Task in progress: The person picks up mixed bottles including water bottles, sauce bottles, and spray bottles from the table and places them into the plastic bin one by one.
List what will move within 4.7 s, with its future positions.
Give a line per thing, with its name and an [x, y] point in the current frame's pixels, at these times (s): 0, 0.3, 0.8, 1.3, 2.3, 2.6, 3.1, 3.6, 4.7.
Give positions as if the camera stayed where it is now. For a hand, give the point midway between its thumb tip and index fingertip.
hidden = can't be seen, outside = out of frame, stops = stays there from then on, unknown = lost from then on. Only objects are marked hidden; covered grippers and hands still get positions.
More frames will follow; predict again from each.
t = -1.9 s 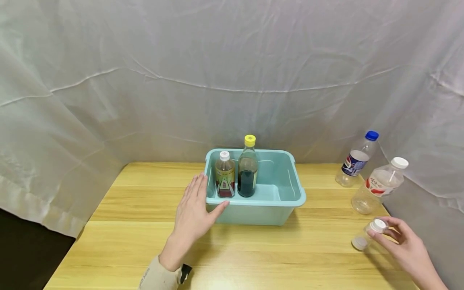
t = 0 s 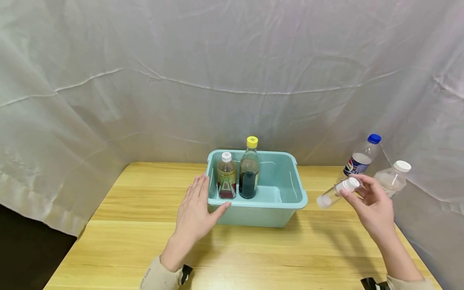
small clear bottle with white cap: [337, 193] [335, 183] [321, 170] [302, 166] [278, 166] [274, 168] [266, 171] [265, 176] [265, 185]
right hand: [347, 185] [346, 174] [331, 160] [310, 157] [280, 158] [275, 159] [270, 163] [268, 169] [267, 177]

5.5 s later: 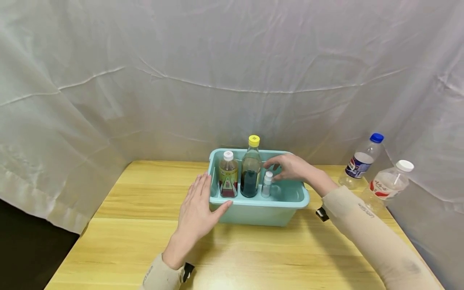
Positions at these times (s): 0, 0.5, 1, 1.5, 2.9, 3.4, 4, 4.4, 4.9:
right hand: [269, 174] [276, 168] [291, 163] [313, 168] [410, 184] [402, 184] [395, 183] stops

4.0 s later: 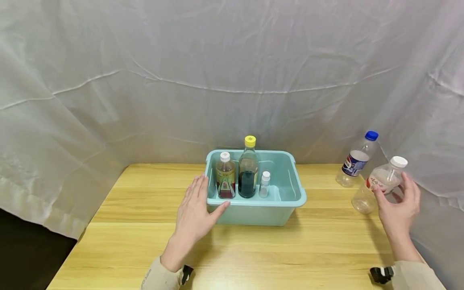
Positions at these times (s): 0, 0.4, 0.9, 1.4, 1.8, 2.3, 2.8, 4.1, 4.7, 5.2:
clear water bottle with red and white label: [379, 184] [378, 184] [378, 185] [376, 180] [374, 174] [368, 167] [362, 162] [316, 160] [285, 166] [263, 170]
right hand: [390, 180] [389, 180] [390, 182] [389, 178] [386, 173] [381, 168] [376, 163] [330, 162] [298, 166] [276, 168]

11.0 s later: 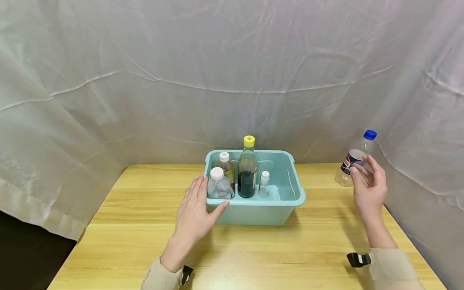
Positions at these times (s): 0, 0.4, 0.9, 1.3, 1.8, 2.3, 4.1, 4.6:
right hand: [361, 162] [372, 157] [374, 152] [369, 148] [367, 148] [365, 149] [365, 156] [371, 154]

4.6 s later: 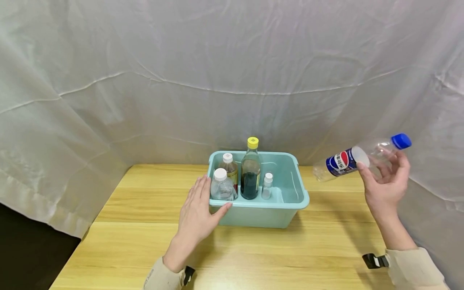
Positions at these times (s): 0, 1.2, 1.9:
Pepsi bottle with blue cap: [358, 159] [323, 157] [285, 168]
right hand: [377, 157] [342, 154] [300, 163]

